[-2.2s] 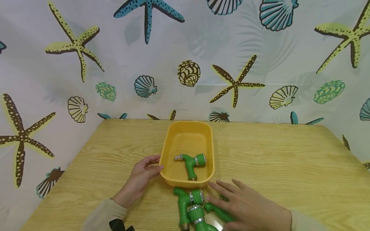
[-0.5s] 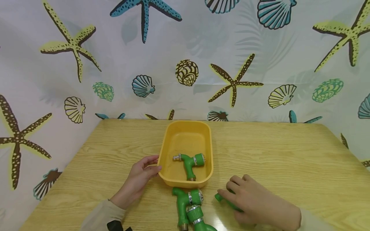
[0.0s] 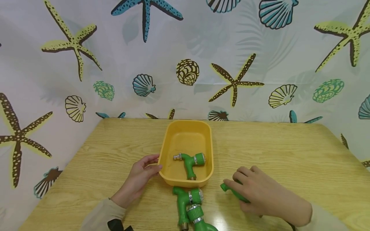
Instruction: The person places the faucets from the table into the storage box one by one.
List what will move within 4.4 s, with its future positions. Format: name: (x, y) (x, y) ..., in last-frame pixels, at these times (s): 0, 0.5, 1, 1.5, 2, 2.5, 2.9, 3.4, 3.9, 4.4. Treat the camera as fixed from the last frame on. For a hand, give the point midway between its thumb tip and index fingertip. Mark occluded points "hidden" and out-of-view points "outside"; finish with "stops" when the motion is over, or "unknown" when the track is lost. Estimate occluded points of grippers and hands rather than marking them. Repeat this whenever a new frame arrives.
green faucet: (240, 193) (244, 188) (247, 185) (249, 182) (250, 177) (249, 169) (245, 164) (241, 160) (237, 154) (233, 142)
right hand: (230, 187) (234, 182) (237, 179) (239, 176) (239, 171) (239, 163) (236, 159) (233, 155) (230, 149) (227, 139)

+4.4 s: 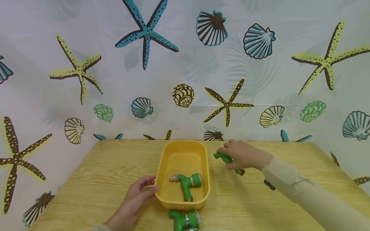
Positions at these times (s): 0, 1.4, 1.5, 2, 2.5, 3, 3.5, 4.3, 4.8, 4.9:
green faucet: (228, 159) (212, 153) (211, 153) (200, 155) (195, 160) (188, 167) stops
right hand: (222, 156) (207, 150) (206, 150) (196, 153) (191, 158) (185, 167) unknown

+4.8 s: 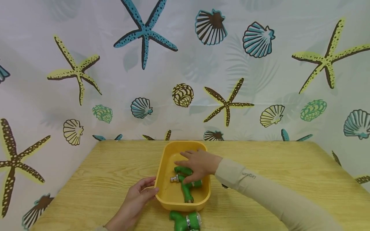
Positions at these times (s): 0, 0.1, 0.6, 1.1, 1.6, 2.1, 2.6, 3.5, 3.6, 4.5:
right hand: (181, 170) (181, 169) (188, 164) (205, 146) (217, 144) (214, 156) (208, 181) (199, 223) (198, 225) outside

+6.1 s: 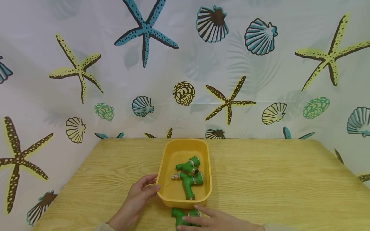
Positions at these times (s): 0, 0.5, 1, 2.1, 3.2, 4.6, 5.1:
green faucet: hidden hidden hidden hidden outside (220, 226) (238, 213)
right hand: outside outside outside outside outside outside (228, 211)

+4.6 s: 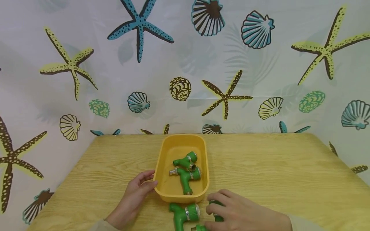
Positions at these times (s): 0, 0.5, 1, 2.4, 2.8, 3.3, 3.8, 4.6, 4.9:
green faucet: (216, 220) (234, 207) (241, 190) (236, 171) (235, 167) (232, 165) (225, 165) (212, 164) (208, 165)
right hand: (208, 228) (224, 205) (233, 188) (229, 169) (227, 165) (225, 164) (218, 164) (205, 163) (201, 164)

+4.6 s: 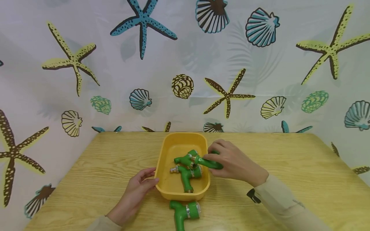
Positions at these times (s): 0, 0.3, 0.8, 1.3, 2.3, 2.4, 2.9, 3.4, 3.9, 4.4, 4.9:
green faucet: (213, 163) (210, 163) (204, 164) (195, 166) (187, 172) (187, 172) (185, 177) (183, 182) (183, 185) stops
right hand: (207, 161) (203, 162) (197, 163) (190, 163) (183, 171) (183, 171) (181, 176) (180, 181) (181, 184) (181, 184) (180, 181)

